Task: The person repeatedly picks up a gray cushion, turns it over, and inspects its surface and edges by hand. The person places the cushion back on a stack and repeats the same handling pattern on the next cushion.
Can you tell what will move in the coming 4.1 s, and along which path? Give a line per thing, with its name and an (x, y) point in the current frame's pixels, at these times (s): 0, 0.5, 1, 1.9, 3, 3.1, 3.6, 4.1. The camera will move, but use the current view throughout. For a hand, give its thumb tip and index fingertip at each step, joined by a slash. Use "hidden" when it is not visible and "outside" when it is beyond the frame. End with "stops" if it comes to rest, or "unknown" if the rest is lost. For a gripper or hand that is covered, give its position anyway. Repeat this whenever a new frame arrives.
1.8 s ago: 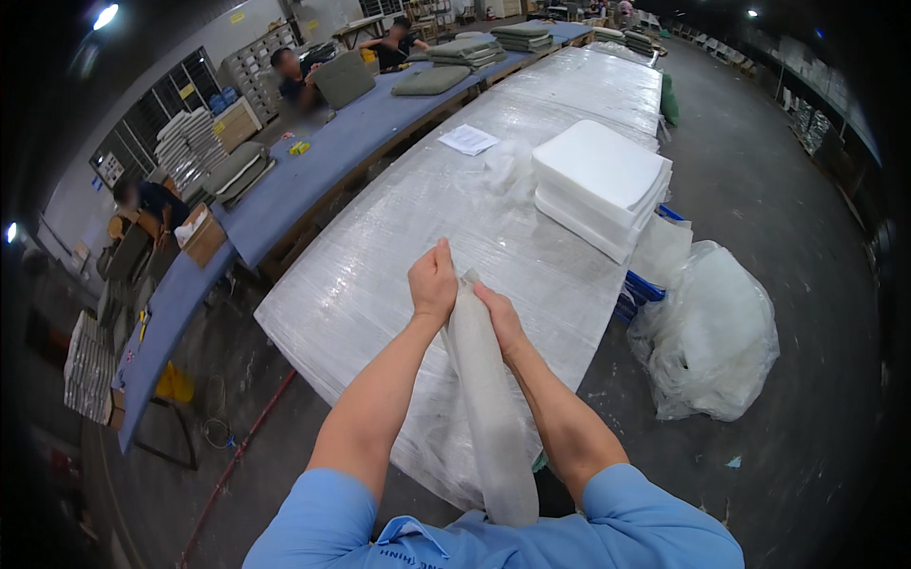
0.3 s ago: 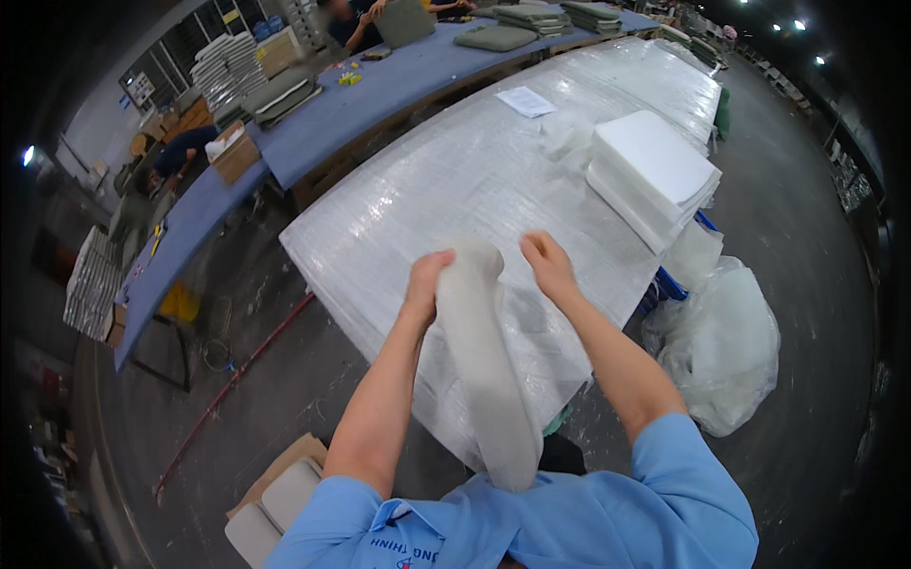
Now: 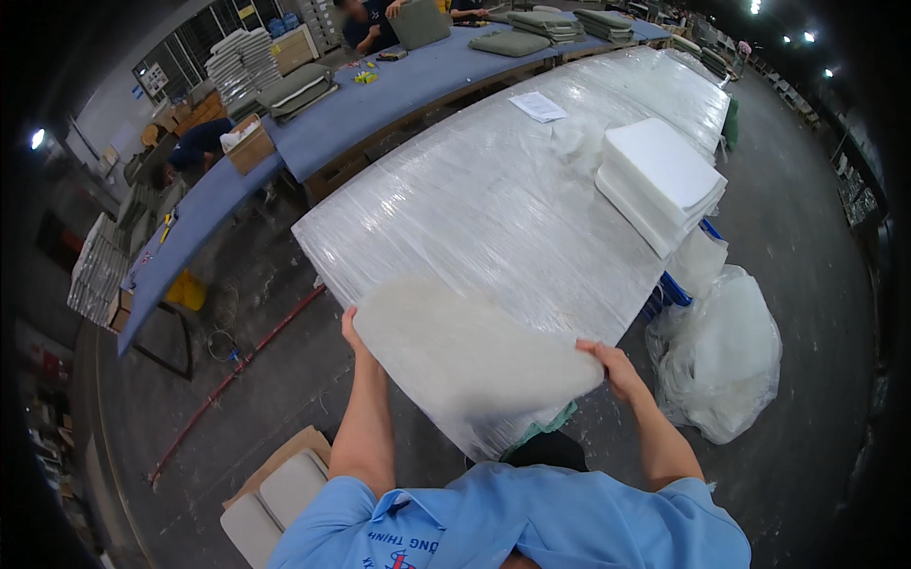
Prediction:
light gray fabric cushion: (467, 356) (475, 385) (474, 404) (502, 453) (501, 470) (500, 467) (509, 462) (496, 462)
left hand: (353, 300)/(377, 289) (375, 379)/(403, 373) (354, 405)/(384, 398) (419, 446)/(419, 437) (467, 391)/(462, 391) (466, 384)/(460, 388) (471, 373)/(466, 381) (453, 403)/(446, 402)
right hand: (594, 334)/(578, 347) (603, 315)/(592, 332) (588, 329)/(579, 341) (562, 410)/(573, 399) (499, 391)/(505, 388) (497, 387)/(504, 390) (499, 369)/(507, 374) (509, 378)/(519, 376)

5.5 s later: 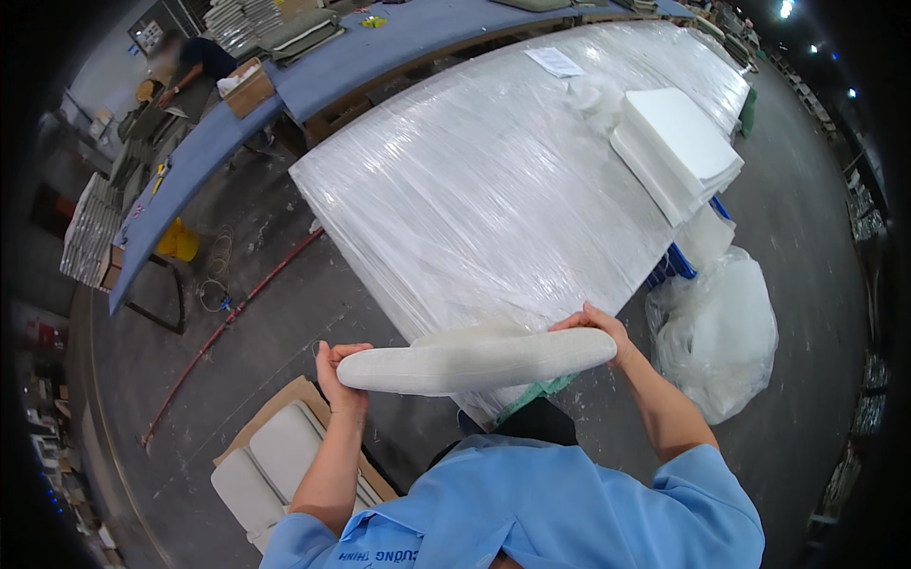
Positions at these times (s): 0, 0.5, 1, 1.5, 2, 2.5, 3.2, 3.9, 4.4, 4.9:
light gray fabric cushion: (477, 361) (482, 376) (511, 339) (532, 333) (509, 336) (512, 340) (544, 396) (540, 414) (547, 416) (554, 413)
left hand: (322, 346)/(353, 354) (368, 297)/(396, 286) (476, 330)/(465, 308) (465, 322)/(461, 313) (512, 398)/(503, 398) (490, 422)/(511, 405) (469, 420)/(435, 421) (456, 390)/(449, 385) (477, 384)/(470, 388) (466, 370)/(467, 377)
right hand: (580, 300)/(552, 328) (543, 381)/(523, 355) (529, 306)/(507, 312) (519, 312)/(505, 327) (473, 205)/(447, 220) (519, 176)/(493, 202) (552, 309)/(559, 307) (470, 358)/(468, 351) (484, 361)/(490, 358) (466, 352)/(479, 350)

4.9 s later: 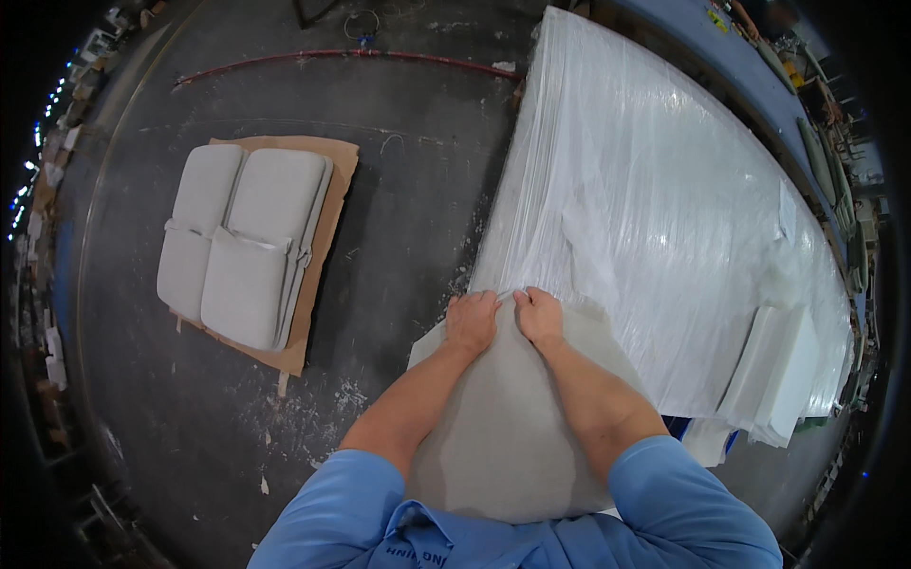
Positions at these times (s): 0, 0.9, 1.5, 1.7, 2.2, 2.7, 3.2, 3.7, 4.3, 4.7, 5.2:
light gray fabric cushion: (512, 420) (504, 415) (509, 404) (510, 408) (506, 409) (503, 407) (504, 409) (514, 406) (549, 384) (518, 374) (518, 382)
left hand: (498, 303)/(491, 307) (468, 316)/(458, 307) (461, 303)/(449, 307) (456, 297)/(443, 306) (454, 300)/(440, 305) (446, 322)/(436, 332) (439, 321)/(429, 308) (430, 336)/(428, 333) (329, 343)/(375, 367) (340, 241)/(368, 243) (351, 244)/(399, 257)
right hand: (517, 289)/(525, 301) (562, 310)/(562, 308) (570, 292)/(574, 293) (564, 288)/(566, 293) (563, 288)/(565, 295) (562, 287)/(565, 294) (559, 294)/(558, 294) (567, 333)/(555, 330) (695, 354)/(651, 358) (671, 416)/(638, 394) (648, 438)/(621, 421)

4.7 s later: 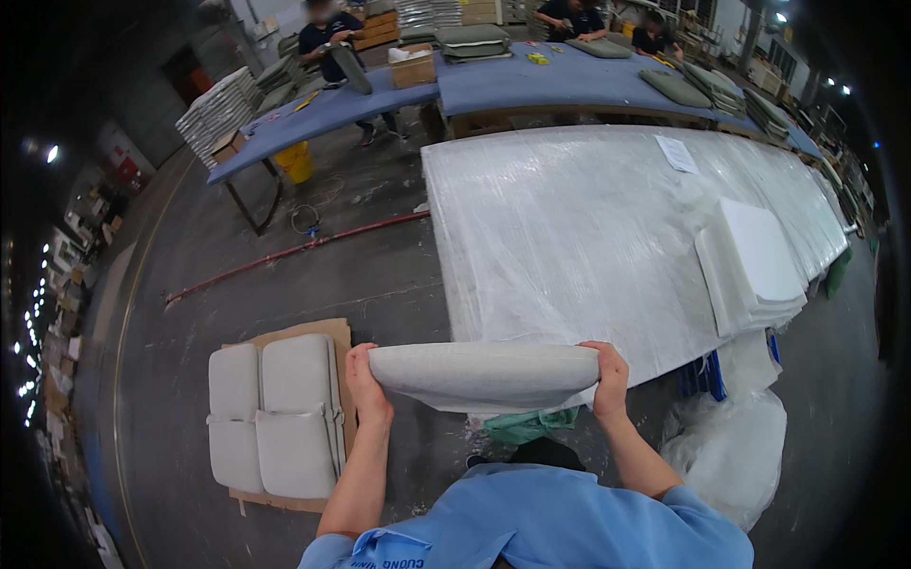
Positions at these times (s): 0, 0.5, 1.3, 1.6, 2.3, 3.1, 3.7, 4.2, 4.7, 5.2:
light gray fabric cushion: (484, 376) (496, 387) (534, 326) (556, 327) (530, 325) (555, 339) (532, 358) (541, 351) (522, 348) (514, 352)
left hand: (358, 348)/(373, 346) (364, 350)/(393, 348) (564, 383)/(553, 333) (562, 413)/(528, 344) (532, 420)/(515, 362) (554, 452)/(566, 412) (534, 244)/(533, 241) (555, 233)/(554, 247) (536, 218)/(536, 238) (524, 218)/(525, 240)
right hand: (610, 345)/(583, 352) (626, 379)/(599, 382) (559, 375)/(537, 371) (576, 337)/(562, 317) (538, 246)/(566, 231) (587, 212)/(579, 213) (561, 216)/(559, 233) (581, 210)/(584, 240) (562, 215)/(560, 246) (543, 218)/(545, 241)

